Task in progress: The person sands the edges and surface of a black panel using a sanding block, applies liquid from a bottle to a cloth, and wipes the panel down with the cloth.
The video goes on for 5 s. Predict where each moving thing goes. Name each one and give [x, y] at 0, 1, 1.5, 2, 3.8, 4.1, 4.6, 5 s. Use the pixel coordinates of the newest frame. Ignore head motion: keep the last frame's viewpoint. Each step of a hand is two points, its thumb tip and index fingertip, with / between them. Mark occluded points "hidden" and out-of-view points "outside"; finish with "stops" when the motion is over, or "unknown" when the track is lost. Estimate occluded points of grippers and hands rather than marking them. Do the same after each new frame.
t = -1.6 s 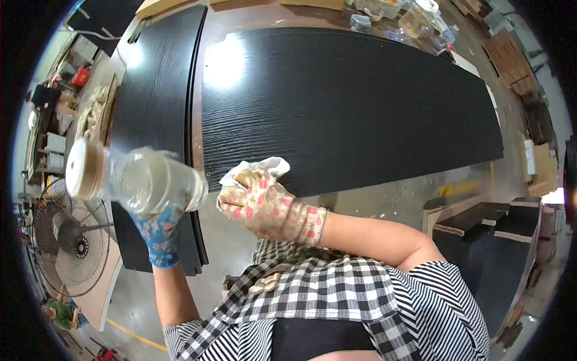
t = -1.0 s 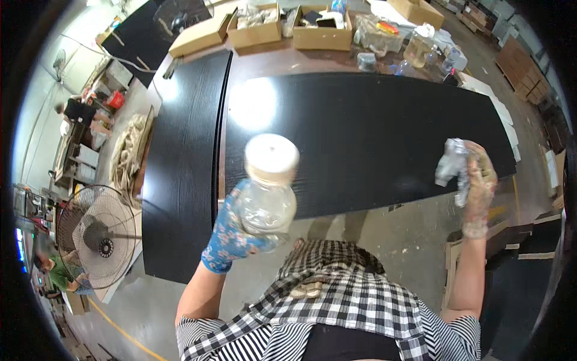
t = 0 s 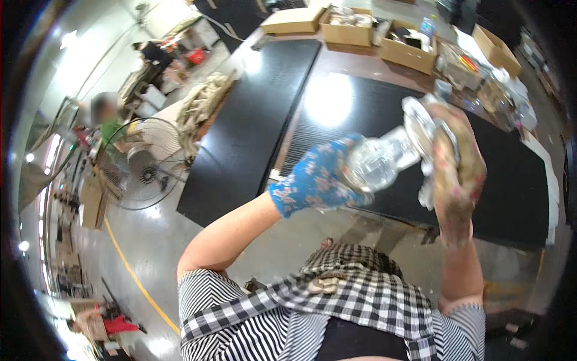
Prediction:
clear plastic bottle with white cap: [379, 160] [295, 149] [298, 148] [298, 144] [292, 144] [292, 137] [357, 178] [382, 171]
white cloth: [422, 144] [439, 212] [381, 196] [434, 221] [350, 202] [477, 228] [409, 192] [420, 197]
left hand: [364, 207]/[363, 139] [324, 180]/[309, 136] [323, 189]/[311, 154] [323, 181]/[308, 139] [320, 183]/[309, 142] [315, 178]/[304, 128] [338, 207]/[345, 164] [336, 187]/[359, 144]
right hand: [430, 138]/[433, 109] [429, 243]/[428, 231] [385, 232]/[380, 223] [429, 230]/[436, 215] [350, 221]/[346, 217] [481, 235]/[482, 227] [415, 172]/[413, 154] [446, 185]/[443, 166]

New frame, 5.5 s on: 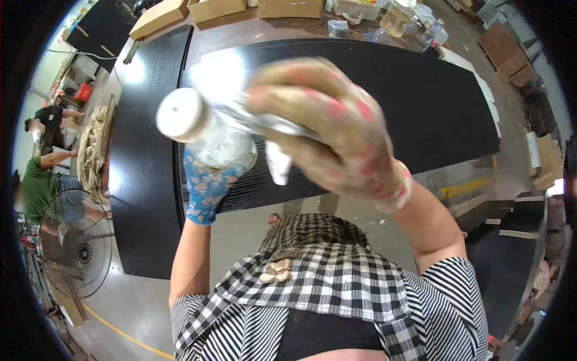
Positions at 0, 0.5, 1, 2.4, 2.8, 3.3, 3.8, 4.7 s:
clear plastic bottle with white cap: [209, 133] [186, 141] [191, 137] [168, 176] [226, 163] [200, 159] [185, 156] [176, 157]
white cloth: [272, 140] [335, 180] [371, 176] [342, 133] [332, 128] [431, 109] [417, 150] [409, 155]
left hand: [246, 163]/[211, 129] [231, 168]/[206, 141] [236, 172]/[209, 144] [220, 187]/[173, 159] [261, 186]/[215, 145] [246, 178]/[203, 132] [231, 173]/[190, 133] [218, 174]/[182, 134]
right hand: [268, 139]/[260, 104] [339, 201]/[329, 191] [367, 194]/[362, 186] [348, 145]/[342, 134] [340, 137]/[332, 127] [430, 111]/[431, 106] [419, 159]/[416, 153] [410, 167]/[411, 157]

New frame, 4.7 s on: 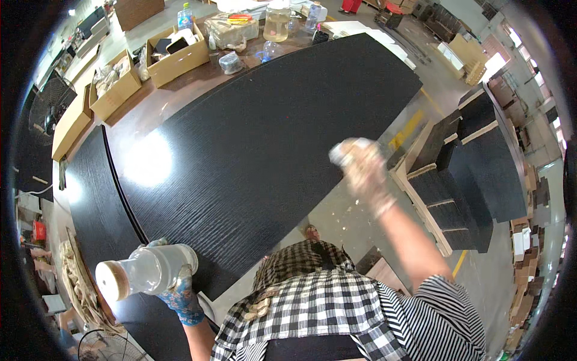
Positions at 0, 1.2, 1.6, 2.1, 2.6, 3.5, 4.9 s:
clear plastic bottle with white cap: [149, 272] [185, 177] [187, 177] [171, 183] [165, 179] hidden [169, 173]
white cloth: [340, 153] [341, 82] [406, 84] [420, 93] [427, 87] [410, 109] [395, 121]
left hand: [188, 269]/[141, 248] [226, 177]/[186, 161] [226, 176]/[192, 157] [201, 177]/[173, 162] [203, 153]/[173, 144] unknown
right hand: [346, 163]/[343, 154] [345, 87]/[344, 87] [406, 86]/[405, 89] [421, 99]/[419, 96] [427, 87]/[426, 83] [410, 127]/[403, 115] [405, 107]/[396, 101]

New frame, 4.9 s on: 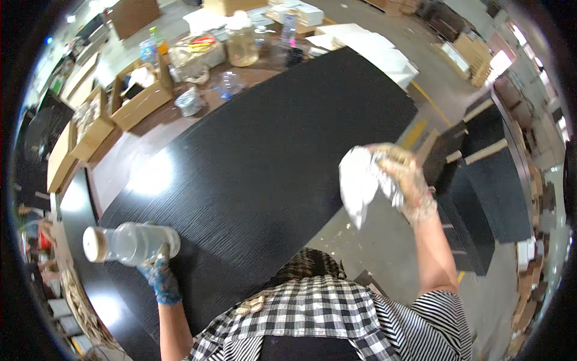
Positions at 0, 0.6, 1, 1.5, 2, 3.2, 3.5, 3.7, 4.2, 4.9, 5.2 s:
clear plastic bottle with white cap: [132, 244] [165, 243] [192, 237] [187, 237] [149, 297] [173, 289] [118, 285] [99, 320] [119, 335] [117, 337] [104, 312]
white cloth: [362, 180] [192, 151] [194, 151] [155, 191] [132, 202] [120, 205] [139, 210] [154, 213] [144, 220] [325, 92] [202, 150]
left hand: [162, 245]/[149, 230] [198, 254]/[172, 226] [210, 254]/[183, 222] [208, 256]/[179, 222] [174, 301]/[145, 270] [184, 310]/[158, 275] [143, 334]/[126, 304] [129, 331]/[110, 317] [142, 338]/[125, 331] [135, 341]/[116, 324] [127, 320]/[106, 295]
right hand: [377, 161]/[368, 153] [206, 159]/[194, 151] [210, 157]/[195, 156] [172, 200]/[156, 196] [147, 209]/[134, 204] [130, 208]/[119, 203] [167, 298]/[152, 288] [172, 227]/[154, 221] [161, 229]/[148, 228] [322, 95]/[325, 92] [205, 165]/[203, 156]

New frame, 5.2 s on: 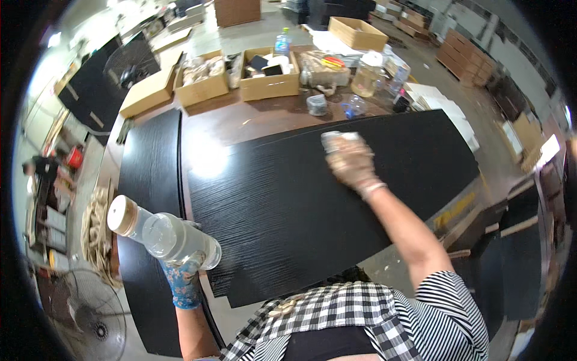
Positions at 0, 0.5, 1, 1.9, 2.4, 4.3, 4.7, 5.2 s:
clear plastic bottle with white cap: [166, 236] [203, 217] [291, 192] [315, 180] [329, 186] [324, 184] [322, 159] [261, 194]
white cloth: [335, 140] [422, 164] [395, 138] [371, 192] stops
left hand: [201, 254]/[177, 221] [234, 243]/[212, 206] [315, 220]/[293, 189] [339, 192]/[312, 166] [343, 193]/[320, 166] [341, 195]/[317, 164] [340, 183]/[313, 157] [293, 221]/[269, 180]
right hand: [332, 153]/[334, 145] [419, 172]/[418, 164] [392, 153]/[392, 137] [305, 102]/[300, 100] [298, 114]/[303, 111] [289, 97]/[288, 95] [356, 137]/[352, 128] [350, 138]/[350, 138]

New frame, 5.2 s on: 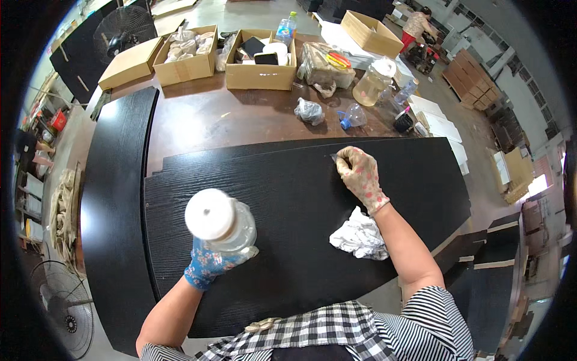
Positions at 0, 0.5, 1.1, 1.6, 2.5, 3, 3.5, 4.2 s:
clear plastic bottle with white cap: [222, 222] [231, 234] [235, 232] [238, 229] [132, 234] [140, 244] [167, 244] [156, 251]
small thin dark scraper blade: [334, 157] [330, 159] [332, 157] [330, 157] [272, 184] [236, 165] [243, 162] [237, 184]
left hand: [255, 259]/[233, 203] [259, 264]/[237, 209] [260, 257]/[240, 211] [262, 257]/[239, 210] [172, 264]/[143, 234] [179, 273]/[144, 240] [194, 271]/[157, 239] [190, 270]/[159, 241]
right hand: [339, 159]/[340, 158] [334, 162]/[334, 159] [337, 161]/[337, 159] [334, 162]/[335, 160] [279, 187]/[277, 182] [241, 167]/[241, 163] [246, 165]/[246, 160] [228, 172]/[228, 170]

